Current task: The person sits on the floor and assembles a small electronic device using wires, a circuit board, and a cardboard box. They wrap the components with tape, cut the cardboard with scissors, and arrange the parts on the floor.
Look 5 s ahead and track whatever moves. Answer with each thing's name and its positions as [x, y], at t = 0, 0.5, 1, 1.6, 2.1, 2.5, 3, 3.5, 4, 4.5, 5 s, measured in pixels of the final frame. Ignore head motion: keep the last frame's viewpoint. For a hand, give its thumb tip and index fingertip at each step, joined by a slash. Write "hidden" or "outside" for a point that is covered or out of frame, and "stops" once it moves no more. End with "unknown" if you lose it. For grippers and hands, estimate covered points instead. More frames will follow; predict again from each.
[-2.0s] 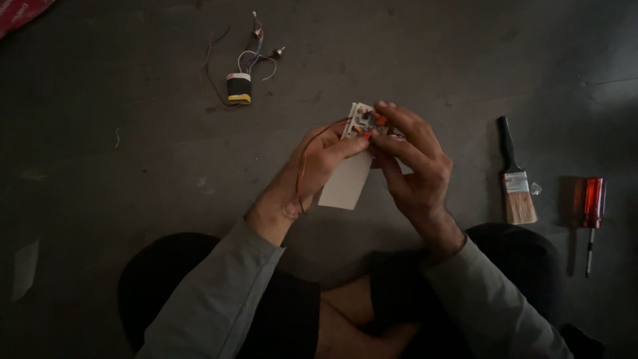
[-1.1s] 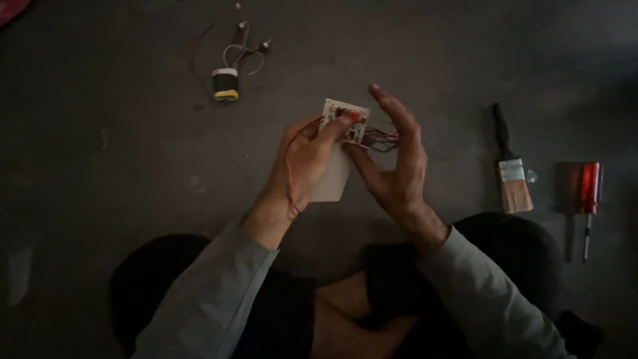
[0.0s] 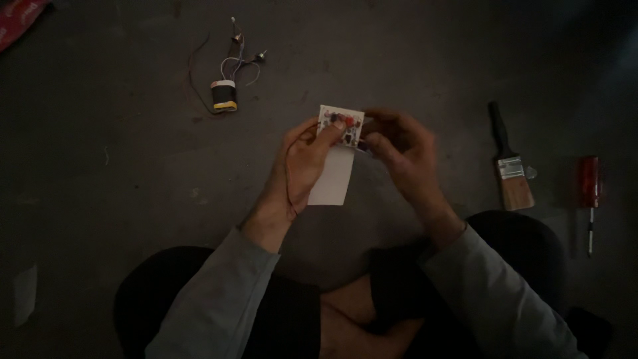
wired circuit board with cardboard wrapper: [337, 140] [342, 149] [341, 150] [347, 142] [346, 144] [349, 152] [352, 152] [355, 144] [355, 144] [355, 141] [357, 139]
left hand: [339, 124]/[352, 129] [347, 132]/[359, 137] [349, 140]/[346, 155] [362, 136]/[365, 135] [364, 139]/[362, 138] [361, 152]/[357, 158] [367, 151]/[367, 151] [352, 152]/[342, 158] [360, 153]/[356, 144] [364, 155]/[358, 141] [364, 153]/[363, 136]
right hand: [368, 137]/[367, 116] [359, 141]/[354, 126] [358, 143]/[356, 133] [369, 136]/[365, 125] [365, 140]/[363, 127] [368, 140]/[365, 138] [369, 142]/[363, 139] [381, 131]/[375, 126] [377, 134]/[369, 135] [372, 133]/[365, 131] [374, 133]/[367, 129]

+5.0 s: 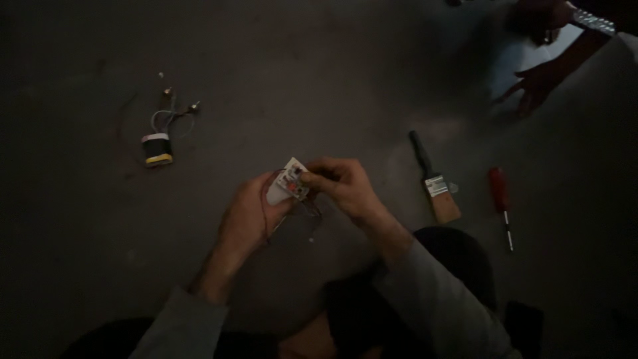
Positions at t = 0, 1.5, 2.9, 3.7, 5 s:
wired circuit board with cardboard wrapper: [290, 183] [294, 185] [283, 183] [279, 189] [277, 179]
left hand: [298, 195]/[295, 179] [294, 189]/[300, 186] [291, 183]/[292, 186] [270, 185]/[287, 187] [278, 178]/[286, 183]
right hand: [305, 177]/[299, 173] [309, 176]/[305, 173] [293, 180]/[295, 167] [280, 192]/[284, 175] [285, 198]/[285, 180]

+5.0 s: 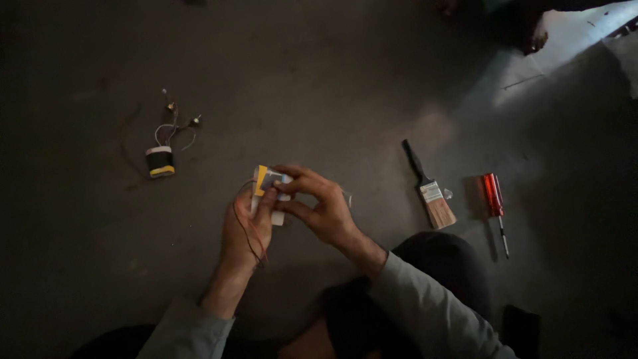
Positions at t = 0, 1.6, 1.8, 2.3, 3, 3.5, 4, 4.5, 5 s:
wired circuit board with cardboard wrapper: [271, 187] [195, 165] [183, 165] [197, 157] [247, 172] [261, 176] [263, 176] [252, 178] [202, 156]
black LED strip module: hidden hidden [282, 224] [231, 240] [269, 237] [281, 240] [285, 239] [297, 221] [330, 196]
left hand: [272, 187]/[281, 191] [193, 163]/[203, 155] [180, 166]/[191, 153] [188, 158]/[210, 151] [244, 175]/[253, 173] [261, 179]/[269, 177] [263, 178]/[271, 178] [252, 178]/[251, 183] [203, 156]/[210, 148]

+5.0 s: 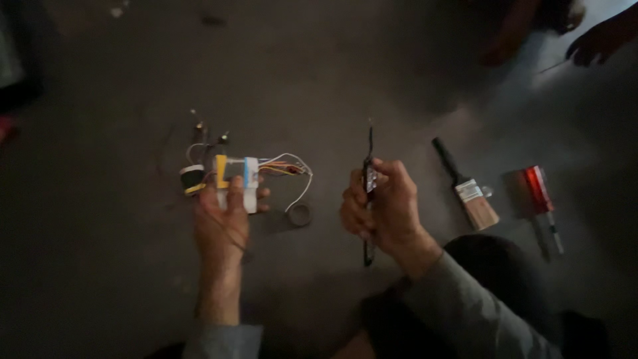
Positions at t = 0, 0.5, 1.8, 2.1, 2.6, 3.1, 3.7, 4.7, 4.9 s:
wired circuit board with cardboard wrapper: [236, 177] [249, 178] [249, 178] [248, 177] [249, 178] [250, 178] [251, 179] [242, 178] [256, 180]
black LED strip module: [369, 211] [379, 215] [380, 214] [367, 222] [368, 232] [368, 234] hidden hidden hidden
left hand: [237, 178]/[243, 169] [249, 176]/[258, 169] [251, 179]/[259, 173] [250, 178]/[259, 171] [251, 178]/[257, 171] [250, 179]/[260, 171] [252, 180]/[258, 172] [257, 174]/[262, 174] [261, 176]/[248, 174]
right hand: [379, 157]/[368, 198] [387, 164]/[375, 205] [387, 164]/[373, 202] [369, 173]/[347, 165] [345, 181]/[339, 177] [346, 181]/[342, 179] [346, 185]/[349, 157] [489, 96]/[508, 81] [455, 113]/[461, 103]

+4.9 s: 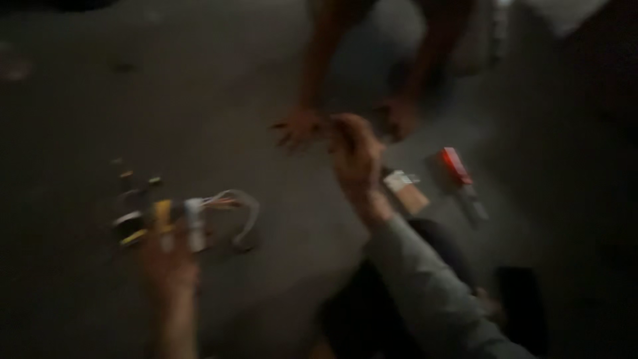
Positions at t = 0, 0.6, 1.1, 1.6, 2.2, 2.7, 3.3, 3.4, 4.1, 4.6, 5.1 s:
black LED strip module: hidden [341, 147] [343, 154] [345, 161] [343, 165] [341, 167] [338, 169] [338, 168] [339, 167] [337, 169] [367, 144]
left hand: [183, 215]/[171, 215] [180, 222]/[188, 215] [179, 221]/[186, 214] [177, 220]/[185, 215] [176, 222]/[182, 214] [176, 222]/[183, 218] [173, 223]/[180, 218] [174, 223]/[180, 218] [174, 221]/[182, 214] [172, 222]/[179, 215] [181, 221]/[177, 231]
right hand: [334, 127]/[336, 118] [326, 126]/[329, 112] [345, 114]/[347, 102] [348, 112]/[354, 104] [343, 112]/[346, 105] [337, 120]/[340, 111] [336, 122]/[329, 115] [337, 121]/[332, 116] [339, 118]/[335, 113] [352, 111]/[340, 116] [396, 94]/[395, 94]

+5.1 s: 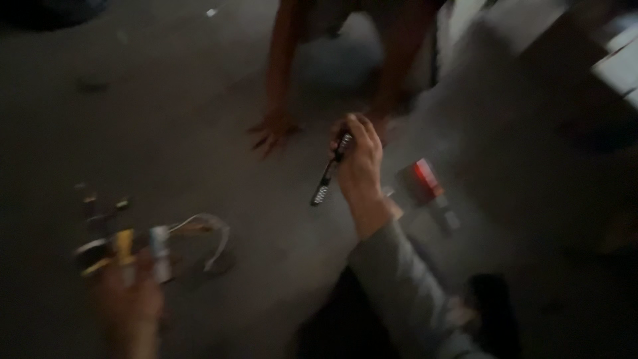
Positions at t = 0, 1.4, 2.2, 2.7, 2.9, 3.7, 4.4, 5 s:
wired circuit board with cardboard wrapper: [143, 247] [137, 253] [194, 266] [198, 270] [199, 267] [197, 261] [181, 269] [153, 285]
black LED strip module: [332, 170] [352, 139] hidden hidden hidden hidden hidden hidden
left hand: [145, 252]/[141, 262] [138, 256]/[144, 248] [193, 269]/[204, 255] [203, 271]/[206, 276] [202, 269]/[198, 275] [193, 261]/[194, 270] [184, 266]/[197, 264] [154, 287]/[170, 280]
right hand: [356, 122]/[356, 122] [364, 128]/[375, 123] [214, 257]/[207, 245] [216, 266]/[211, 257] [215, 262]/[211, 255] [209, 263]/[204, 250] [187, 277]/[183, 259] [173, 294]/[154, 278]

